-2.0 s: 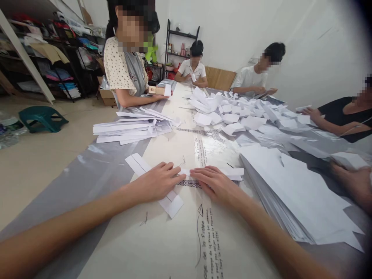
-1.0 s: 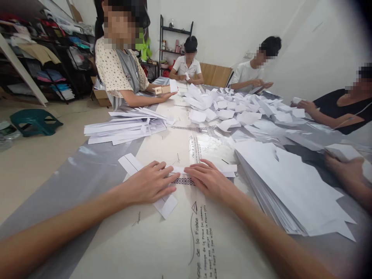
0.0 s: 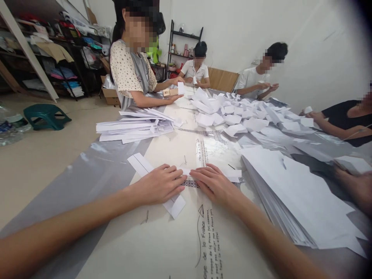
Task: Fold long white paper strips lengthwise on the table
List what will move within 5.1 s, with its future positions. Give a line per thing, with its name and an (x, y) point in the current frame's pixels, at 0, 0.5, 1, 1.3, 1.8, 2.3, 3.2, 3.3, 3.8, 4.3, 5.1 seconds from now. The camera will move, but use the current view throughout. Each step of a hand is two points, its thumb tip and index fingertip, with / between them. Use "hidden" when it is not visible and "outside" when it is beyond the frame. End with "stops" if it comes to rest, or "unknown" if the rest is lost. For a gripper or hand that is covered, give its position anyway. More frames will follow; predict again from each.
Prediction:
left hand: (184, 188)/(187, 181) (185, 189)/(189, 179) (184, 190)/(188, 180) (181, 189)/(187, 180) (183, 188)/(187, 179) (180, 185)/(187, 179) (187, 170)/(189, 171) (186, 169)/(189, 171) (185, 169)/(188, 172) (183, 174)/(188, 178) (180, 178)/(191, 177)

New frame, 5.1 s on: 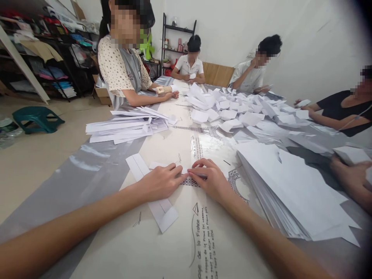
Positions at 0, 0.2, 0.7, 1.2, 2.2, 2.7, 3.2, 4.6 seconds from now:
left hand: (174, 178)/(186, 176) (174, 177)/(184, 176) (175, 177)/(185, 176) (176, 177)/(187, 176) (180, 178)/(194, 177) (181, 179)/(194, 177) (180, 179)/(195, 177) (176, 178)/(189, 178)
right hand: (192, 173)/(187, 173) (192, 173)/(187, 174) (195, 172)/(191, 175) (197, 172)/(191, 175) (201, 173)/(194, 173) (201, 173)/(193, 173) (203, 173)/(195, 173) (205, 174)/(194, 173)

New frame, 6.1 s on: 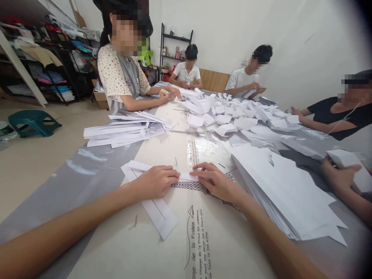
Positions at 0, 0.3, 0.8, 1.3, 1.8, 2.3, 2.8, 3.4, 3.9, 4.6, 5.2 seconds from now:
left hand: (169, 180)/(178, 185) (170, 180)/(178, 184) (169, 180)/(179, 184) (170, 180)/(179, 184) (170, 180)/(179, 184) (169, 180)/(179, 184) (169, 180)/(178, 184) (172, 179)/(181, 180) (174, 174)/(174, 178) (169, 172)/(171, 178) (174, 171)/(172, 177)
right hand: (201, 178)/(190, 177) (202, 178)/(190, 177) (205, 179)/(190, 177) (206, 179)/(190, 177) (205, 179)/(193, 177) (204, 179)/(200, 184) (207, 179)/(204, 185) (194, 181)/(189, 180) (198, 178)/(193, 178) (198, 176)/(192, 177) (210, 170)/(209, 173)

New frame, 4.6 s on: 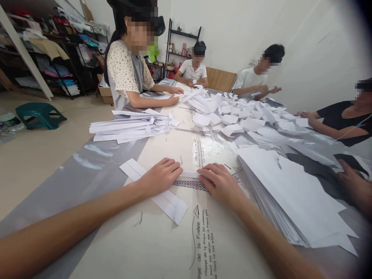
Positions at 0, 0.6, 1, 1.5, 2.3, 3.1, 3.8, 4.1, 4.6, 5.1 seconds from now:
long white paper strip: (190, 176) (197, 171) (193, 165) (189, 173) (193, 165) (190, 161) (190, 169) (191, 175) (193, 177) (189, 179)
long white paper strip: (153, 190) (153, 190) (153, 190) (153, 190) (153, 190) (153, 190) (153, 190) (158, 183) (175, 173) (174, 173)
left hand: (174, 170)/(177, 176) (180, 169)/(178, 175) (176, 157)/(175, 160) (179, 164)/(176, 168) (170, 151)/(170, 155) (171, 150)/(157, 161) (164, 141)/(157, 146) (165, 182)/(161, 167) (181, 171)/(183, 158) (181, 171)/(183, 159)
right hand: (204, 175)/(198, 176) (216, 170)/(215, 173) (213, 171)/(210, 171) (203, 175)/(205, 179) (210, 175)/(204, 168) (208, 174)/(208, 173) (203, 183)/(196, 179) (201, 185)/(193, 183) (201, 182)/(190, 184) (193, 207)/(185, 188)

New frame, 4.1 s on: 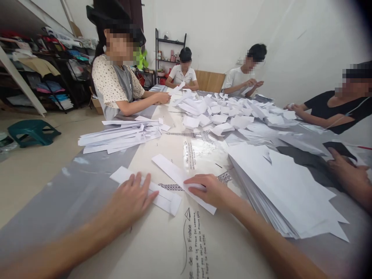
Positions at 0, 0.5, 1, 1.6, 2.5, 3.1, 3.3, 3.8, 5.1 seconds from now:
long white paper strip: (146, 190) (163, 179) stops
left hand: (156, 188)/(152, 174) (171, 176)/(174, 163) (171, 176)/(174, 163) (172, 177)/(174, 160) stops
right hand: (192, 188)/(184, 186) (190, 184)/(181, 187) (184, 211)/(175, 193) (178, 233)/(170, 193) (177, 227)/(170, 191) (183, 217)/(173, 215) (181, 216)/(173, 218) (175, 209)/(170, 206) (176, 203)/(173, 203)

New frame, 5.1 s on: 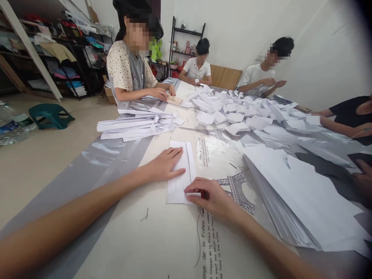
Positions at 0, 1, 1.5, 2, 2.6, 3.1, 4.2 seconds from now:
right hand: (190, 196)/(186, 196) (188, 200)/(191, 207) (190, 198)/(192, 207) (188, 201)/(192, 196) (192, 205)/(190, 211) (192, 225)/(183, 205) (197, 219)/(185, 205)

